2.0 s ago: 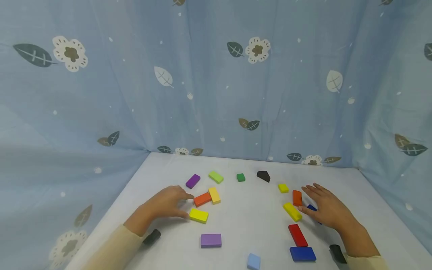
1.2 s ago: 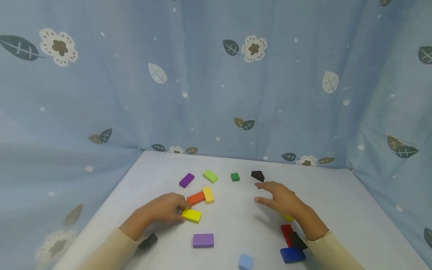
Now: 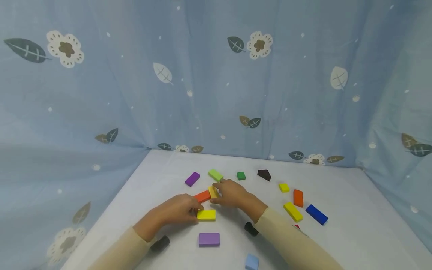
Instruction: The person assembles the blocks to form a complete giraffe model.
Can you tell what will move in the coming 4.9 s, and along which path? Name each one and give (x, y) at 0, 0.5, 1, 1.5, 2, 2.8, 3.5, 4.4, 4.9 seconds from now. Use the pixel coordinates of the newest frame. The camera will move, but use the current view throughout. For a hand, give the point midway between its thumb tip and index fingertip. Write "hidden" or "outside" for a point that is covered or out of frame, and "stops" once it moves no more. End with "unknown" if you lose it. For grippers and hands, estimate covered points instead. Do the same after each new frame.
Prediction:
yellow rectangular block: (207, 215) (210, 215) (219, 216) (228, 216) (230, 214) stops
pale orange rectangular block: (213, 192) (219, 193) (228, 200) (232, 202) stops
left hand: (199, 220) (202, 219) (211, 220) (219, 221) (224, 213) (224, 213) (226, 210) stops
right hand: (210, 197) (219, 197) (231, 203) (235, 206) stops

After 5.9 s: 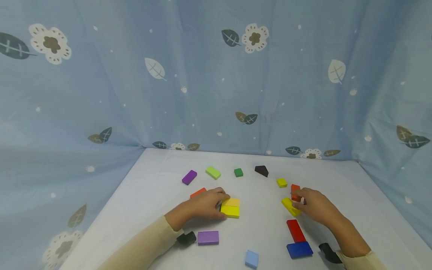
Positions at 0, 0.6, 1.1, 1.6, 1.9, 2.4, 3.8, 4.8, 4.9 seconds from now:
yellow rectangular block: (230, 211) (229, 216) (231, 225) (232, 234) (224, 230) (222, 228) (224, 228) stops
pale orange rectangular block: (232, 202) (230, 206) (232, 214) (233, 223) (226, 220) (223, 218) (224, 217) stops
yellow rectangular block: (291, 207) (289, 206) (285, 204) (282, 204) (280, 204) (272, 206) (259, 225) (247, 230) (246, 230)
left hand: (228, 211) (226, 216) (229, 225) (230, 234) (222, 231) stops
right hand: (293, 205) (292, 213) (287, 211) (285, 211) (283, 211) (275, 211) (260, 230) (245, 234) (245, 235)

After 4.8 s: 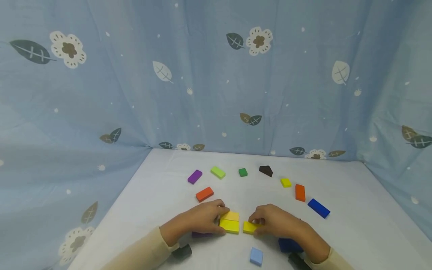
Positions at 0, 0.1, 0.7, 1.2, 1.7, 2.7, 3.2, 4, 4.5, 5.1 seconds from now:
red rectangular block: (299, 225) (299, 225) (299, 225) (299, 225) (299, 225) (299, 225) (299, 225) (301, 228) (301, 230) (290, 220)
right hand: (249, 232) (249, 232) (248, 233) (247, 235) (247, 235) (247, 235) (272, 214) (293, 231) (298, 232) (288, 224)

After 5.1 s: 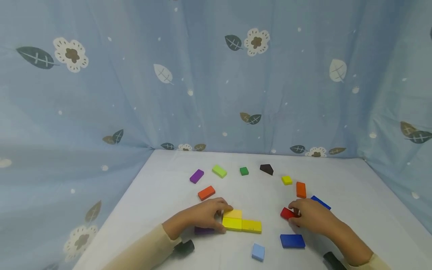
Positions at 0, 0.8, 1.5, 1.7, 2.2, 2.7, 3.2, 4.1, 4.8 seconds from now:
red rectangular block: (288, 214) (266, 212) (255, 212) (254, 213) (252, 215) stops
right hand: (289, 221) (267, 218) (254, 216) (251, 216) (248, 221) (248, 222) (248, 223) (251, 230) (251, 230)

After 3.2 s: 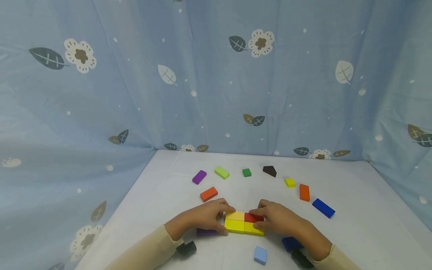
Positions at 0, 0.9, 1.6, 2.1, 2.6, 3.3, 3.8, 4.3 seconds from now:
light blue square block: (261, 255) (261, 255) (261, 255) (261, 255) (261, 258) (272, 237) (292, 215) (293, 215)
right hand: (250, 224) (253, 231) (253, 231) (254, 232) (257, 262) (272, 240) (291, 220) (293, 222)

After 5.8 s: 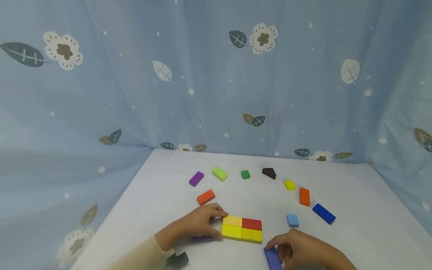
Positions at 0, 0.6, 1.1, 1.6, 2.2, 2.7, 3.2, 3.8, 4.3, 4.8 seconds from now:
dark blue rectangular block: (273, 259) (267, 260) (262, 259) (259, 255) stops
left hand: (226, 229) (226, 229) (226, 229) (226, 229) (225, 229) (226, 229) (226, 229) (215, 222) (202, 234) (206, 242)
right hand: (274, 265) (266, 268) (261, 266) (258, 245) (255, 248) (255, 248) (255, 248) (255, 240) stops

